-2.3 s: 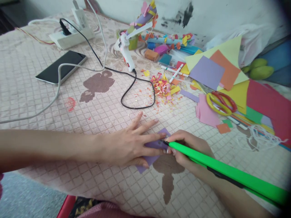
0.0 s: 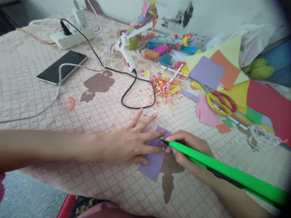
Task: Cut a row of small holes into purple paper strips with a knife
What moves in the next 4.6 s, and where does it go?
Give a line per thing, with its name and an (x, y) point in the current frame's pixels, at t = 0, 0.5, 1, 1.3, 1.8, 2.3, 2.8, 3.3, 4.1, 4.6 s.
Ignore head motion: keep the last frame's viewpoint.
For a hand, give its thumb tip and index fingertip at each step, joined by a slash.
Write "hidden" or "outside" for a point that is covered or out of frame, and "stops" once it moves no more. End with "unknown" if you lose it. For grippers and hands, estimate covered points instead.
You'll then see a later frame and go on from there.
purple paper strip with holes: (156, 154) (157, 154) (159, 155) (160, 155) (162, 155) stops
left hand: (145, 159)/(166, 150) (144, 160)/(165, 152) (142, 166)/(165, 151) stops

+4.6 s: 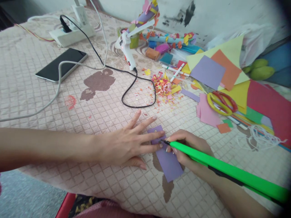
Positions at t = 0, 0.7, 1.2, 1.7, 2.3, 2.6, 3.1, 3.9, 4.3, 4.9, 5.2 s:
green utility knife: (226, 170) (225, 170) (226, 171) (227, 171) (225, 172) (226, 172) (225, 173) (224, 174) (224, 176) (221, 183) (221, 182)
left hand: (144, 165)/(163, 147) (145, 167)/(164, 148) (146, 168)/(165, 150) (146, 167)/(167, 150) (147, 169)/(166, 150) (142, 162)/(164, 152) (145, 169)/(163, 152) stops

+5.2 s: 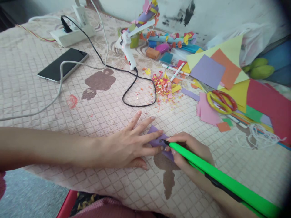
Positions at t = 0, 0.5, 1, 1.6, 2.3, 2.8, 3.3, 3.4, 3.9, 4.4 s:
green utility knife: (221, 179) (220, 181) (222, 180) (227, 172) (226, 174) (229, 170) (230, 169) (233, 166) (229, 146) (228, 144)
left hand: (148, 168)/(163, 150) (147, 167)/(163, 151) (148, 167)/(163, 151) (146, 164)/(164, 151) (146, 165)/(164, 151) (146, 164)/(165, 151) (148, 165)/(165, 151) (148, 166)/(166, 151) (159, 146)/(164, 144) (163, 140)/(161, 143)
right hand: (172, 149)/(167, 143) (173, 150)/(168, 144) (173, 149)/(168, 145) (173, 145)/(171, 143) (172, 146)/(169, 143) (171, 144)/(170, 142) (175, 144)/(173, 144) (176, 142)/(174, 141) (185, 132)/(184, 129) (186, 132)/(186, 128)

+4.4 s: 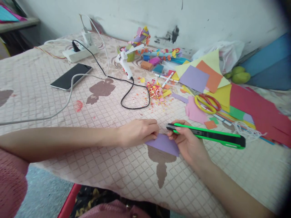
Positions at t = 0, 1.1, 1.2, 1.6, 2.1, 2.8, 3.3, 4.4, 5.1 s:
green utility knife: (206, 134) (206, 135) (206, 135) (206, 135) (206, 135) (205, 134) (207, 134) (215, 138) (203, 134)
left hand: (156, 136)/(154, 140) (155, 136)/(154, 141) (155, 136)/(154, 141) (154, 136)/(154, 141) (153, 133)/(153, 136) (156, 97)/(153, 98) (146, 148)/(149, 134) (148, 141)/(151, 125) (146, 127)/(152, 119)

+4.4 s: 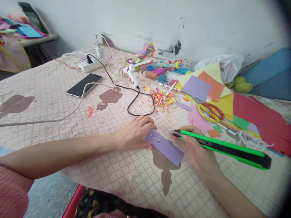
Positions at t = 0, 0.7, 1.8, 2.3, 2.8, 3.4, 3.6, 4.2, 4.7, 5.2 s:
purple paper strip with holes: (165, 148) (165, 146) (160, 144) (160, 143) (159, 142) (158, 140) (157, 139) (158, 143) stops
green utility knife: (219, 147) (207, 142) (211, 144) (213, 145) (213, 145) (208, 142) (206, 140) (204, 140) (203, 134) (201, 133)
left hand: (153, 147)/(156, 131) (152, 133)/(157, 126) (152, 133)/(157, 122) (155, 195)/(162, 194) (156, 186)/(162, 179) (156, 167)/(161, 161) (154, 138)/(159, 136) (157, 150)/(160, 135) (159, 148)/(163, 130) (158, 149)/(163, 130)
right hand: (180, 134)/(181, 130) (178, 135)/(177, 133) (179, 141)/(177, 138) (180, 139)/(178, 135) (179, 139)/(178, 136) (170, 133)/(169, 132) (168, 133)/(168, 131) (167, 137)/(165, 136) stops

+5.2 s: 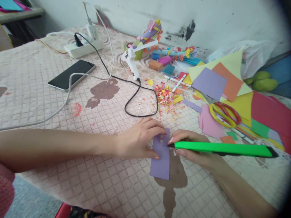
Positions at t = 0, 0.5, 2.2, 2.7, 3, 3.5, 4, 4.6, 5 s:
green utility knife: (222, 149) (220, 146) (205, 145) (208, 145) (212, 144) (216, 147) (221, 153) (226, 158) (222, 151)
left hand: (161, 159)/(167, 137) (127, 114)/(130, 105) unknown
right hand: (174, 149)/(171, 144) (178, 146)/(175, 143) (178, 145)/(173, 143) (176, 144)/(172, 143) (176, 144)/(172, 143) (176, 144)/(170, 138) (177, 144)/(171, 138) (174, 149)/(170, 146) (173, 145)/(169, 143)

